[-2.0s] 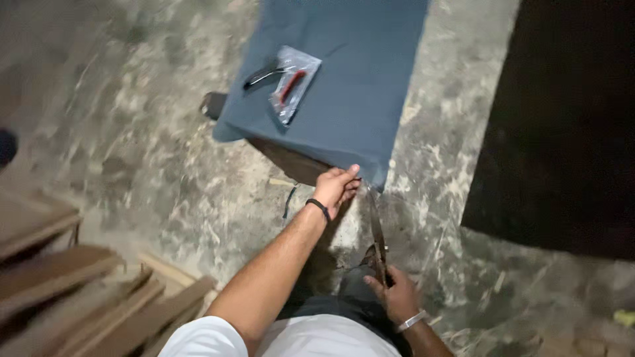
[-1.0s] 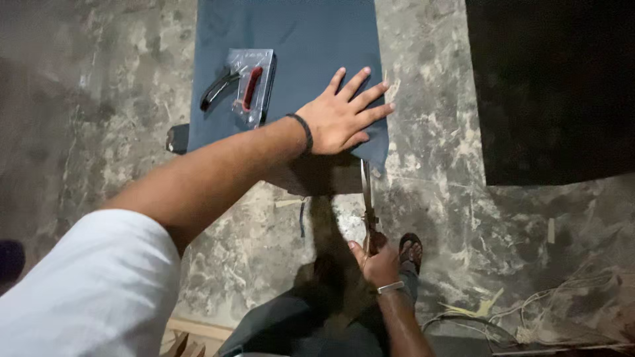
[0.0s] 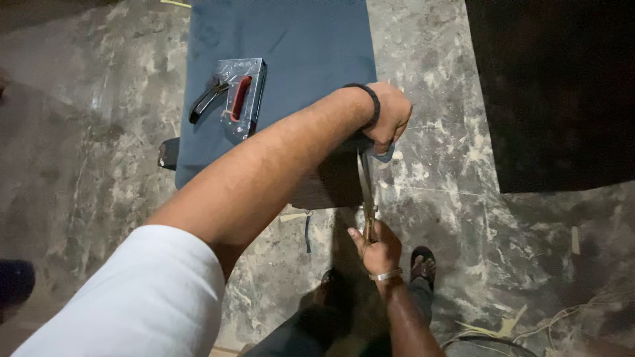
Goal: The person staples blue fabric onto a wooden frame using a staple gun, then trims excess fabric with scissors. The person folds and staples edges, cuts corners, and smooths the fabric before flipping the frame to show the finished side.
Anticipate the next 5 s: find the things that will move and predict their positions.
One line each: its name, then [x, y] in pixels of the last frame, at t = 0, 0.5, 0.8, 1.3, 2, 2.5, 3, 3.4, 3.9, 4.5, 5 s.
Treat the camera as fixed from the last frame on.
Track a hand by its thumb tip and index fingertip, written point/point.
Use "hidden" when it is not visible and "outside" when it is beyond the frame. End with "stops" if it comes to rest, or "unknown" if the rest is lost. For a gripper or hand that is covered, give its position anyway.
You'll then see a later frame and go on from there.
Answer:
large brass-handled scissors: [368, 201] [367, 200] [373, 213] [369, 247] [348, 239] [344, 228] [342, 232] [378, 254] [402, 239] [417, 225] [417, 216]
blue upholstery fabric: [283, 69] [282, 70] [278, 70] [281, 68] [278, 82] [278, 86] [278, 87] [277, 81] [283, 83] [285, 87] [287, 81]
left hand: [374, 150]/[385, 144] [379, 150]/[385, 142] [381, 141]/[383, 137] [337, 157]/[342, 157] [336, 163]/[337, 174] [341, 171]/[345, 180] [340, 171]/[345, 180] [367, 175]/[371, 178] [357, 166]/[354, 178] [365, 172]/[366, 175] [364, 172]/[366, 176]
right hand: [351, 230]/[365, 228] [349, 224]/[364, 228] [357, 245]/[368, 251] [353, 289]/[364, 296] [324, 279]/[332, 280] [313, 264]/[317, 276] [308, 267]/[309, 275] [363, 301]/[367, 308] [405, 295]/[412, 297] [438, 285]/[444, 285] [438, 271]/[450, 278]

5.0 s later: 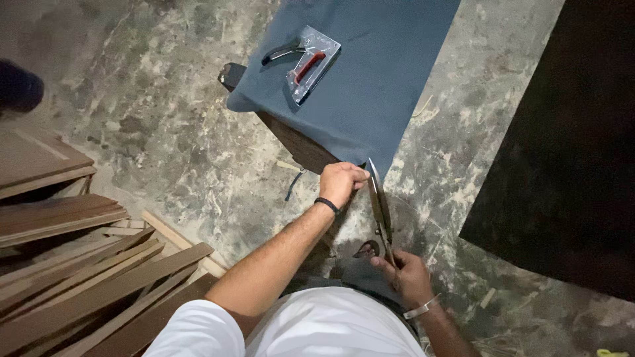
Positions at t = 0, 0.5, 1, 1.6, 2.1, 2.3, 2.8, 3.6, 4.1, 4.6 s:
large brass-handled scissors: [382, 220] [392, 222] [400, 56] [386, 35] stops
silver and red staple gun: [308, 63] [308, 63] [308, 63] [321, 71] [330, 182] [333, 174] [361, 187] [349, 167] [353, 166] [292, 177]
blue upholstery fabric: [347, 71] [360, 24] stops
small triangular fabric scrap: hidden [343, 175] [285, 93] hidden hidden hidden hidden hidden hidden hidden
left hand: [364, 172]/[365, 176] [339, 171]/[341, 178] [279, 86]/[278, 85] [311, 57]/[312, 49] [352, 118]/[377, 106] [363, 133]/[391, 113] [354, 143]/[382, 151] [355, 146]/[375, 151] [352, 147]/[375, 152] [348, 146]/[380, 133]
right hand: [374, 260]/[379, 268] [392, 261]/[395, 267] [386, 83]/[398, 82] [293, 66]/[312, 66] [328, 171]/[337, 164] [335, 189]/[348, 176] [352, 163]/[365, 171] [337, 176]/[356, 167] [346, 170]/[352, 167] [282, 188]/[296, 176]

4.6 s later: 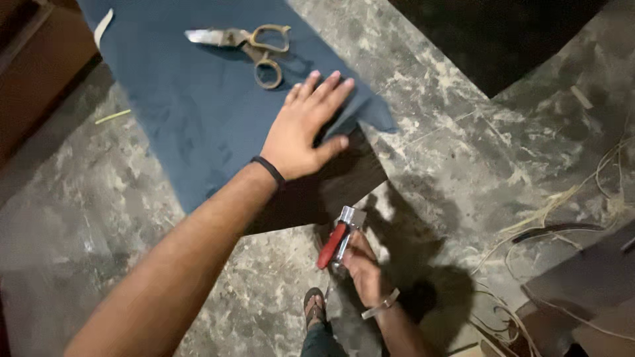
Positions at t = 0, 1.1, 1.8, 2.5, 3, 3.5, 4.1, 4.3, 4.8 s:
silver and red staple gun: [340, 236] [263, 263] [270, 260] [237, 269] [249, 259] [322, 221] [335, 180] [348, 184] [340, 197]
left hand: [341, 143]/[347, 93] [213, 245]/[217, 241] [222, 237]/[205, 196] [223, 237]/[207, 196] [221, 234]/[206, 191] [286, 161]/[295, 123] [293, 164]/[301, 123] [300, 167]/[316, 129] [300, 169]/[330, 137]
right hand: [348, 256]/[343, 231] [235, 246]/[248, 243] [240, 246]/[247, 243] [228, 294]/[225, 266] [236, 274]/[238, 260] [329, 215]/[326, 199] [309, 162]/[329, 160] [317, 169]/[337, 162] [333, 220]/[347, 177]

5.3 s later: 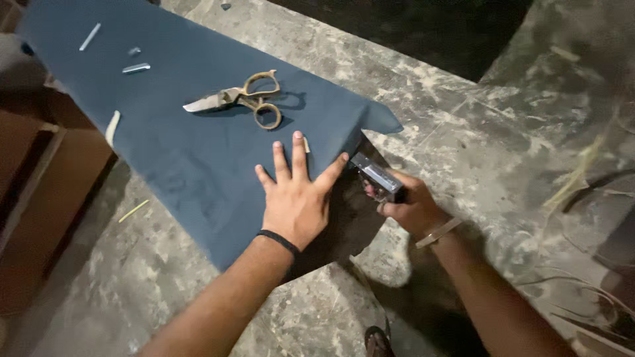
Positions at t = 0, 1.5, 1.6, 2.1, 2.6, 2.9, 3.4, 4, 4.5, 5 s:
large brass-handled scissors: [238, 98] [238, 98] [238, 98] [238, 98] [238, 98] [238, 98] [238, 98] [238, 98] [238, 98] [268, 98]
silver and red staple gun: [377, 178] [340, 220] [342, 221] [329, 234] [322, 254] [311, 266] [306, 276] [413, 267] [261, 166] [262, 162]
left hand: [326, 192]/[344, 154] [307, 227]/[309, 187] [307, 228]/[309, 185] [298, 246]/[290, 195] [282, 253]/[273, 216] [278, 253]/[271, 217] [250, 255]/[258, 227] [255, 253]/[262, 228] [258, 256]/[264, 228] [273, 246]/[267, 220]
right hand: [383, 208]/[372, 185] [351, 236]/[348, 221] [348, 234]/[349, 223] [339, 249]/[336, 236] [329, 269]/[328, 259] [312, 276]/[315, 267] [308, 285]/[311, 278] [392, 278]/[404, 256] [253, 211]/[240, 170] [288, 104]/[289, 95]

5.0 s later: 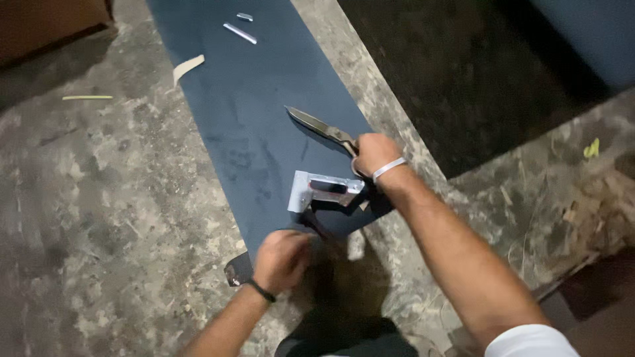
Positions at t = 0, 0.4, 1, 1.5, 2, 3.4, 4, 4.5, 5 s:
large brass-handled scissors: [339, 139] [456, 206] [411, 265] [383, 258] [378, 256] [414, 261] [420, 269] [415, 272] [422, 256]
blue upholstery fabric: [268, 114] [262, 131] [248, 120] [252, 103] [241, 95] [245, 94] [246, 123] [252, 134] [251, 133]
left hand: [306, 255]/[315, 238] [420, 233]/[438, 221] [411, 189]/[409, 186] [419, 201]/[417, 193] [408, 190]/[413, 188] [407, 192]/[406, 190] [409, 205]/[408, 198] [417, 224]/[424, 212] [410, 230]/[425, 214]
right hand: [358, 160]/[360, 152] [446, 221]/[454, 233] [413, 297]/[412, 311] [394, 288]/[377, 304] [393, 289]/[373, 304] [440, 281]/[432, 304] [432, 295]/[423, 313] [431, 300]/[416, 316] [438, 286]/[429, 301]

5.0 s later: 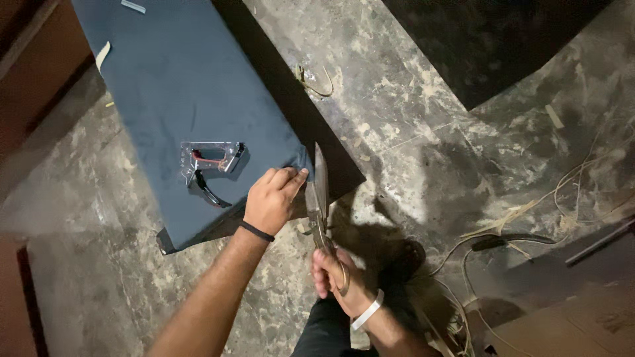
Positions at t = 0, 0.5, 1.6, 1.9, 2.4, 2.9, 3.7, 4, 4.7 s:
large brass-handled scissors: [319, 218] [328, 229] [316, 192] [332, 170] [211, 86] [426, 169] [379, 159] [382, 171] [213, 96]
blue upholstery fabric: [184, 109] [185, 107] [182, 101] [158, 108] [137, 109] [194, 131] [208, 145] [207, 138] [207, 138]
left hand: [293, 191]/[307, 171] [282, 164]/[282, 161] [278, 146]/[277, 152] [289, 181]/[288, 178] [284, 188]/[286, 183] [322, 184]/[329, 190] [335, 186]/[335, 184] [331, 196]/[332, 197] [284, 201]/[289, 191]
right hand: [322, 251]/[320, 267] [326, 260]/[330, 282] [286, 221]/[294, 235] [310, 200]/[318, 209] [221, 130]/[243, 128] [464, 204]/[472, 195] [417, 176]/[429, 160] [411, 190]/[422, 181] [226, 120]/[248, 126]

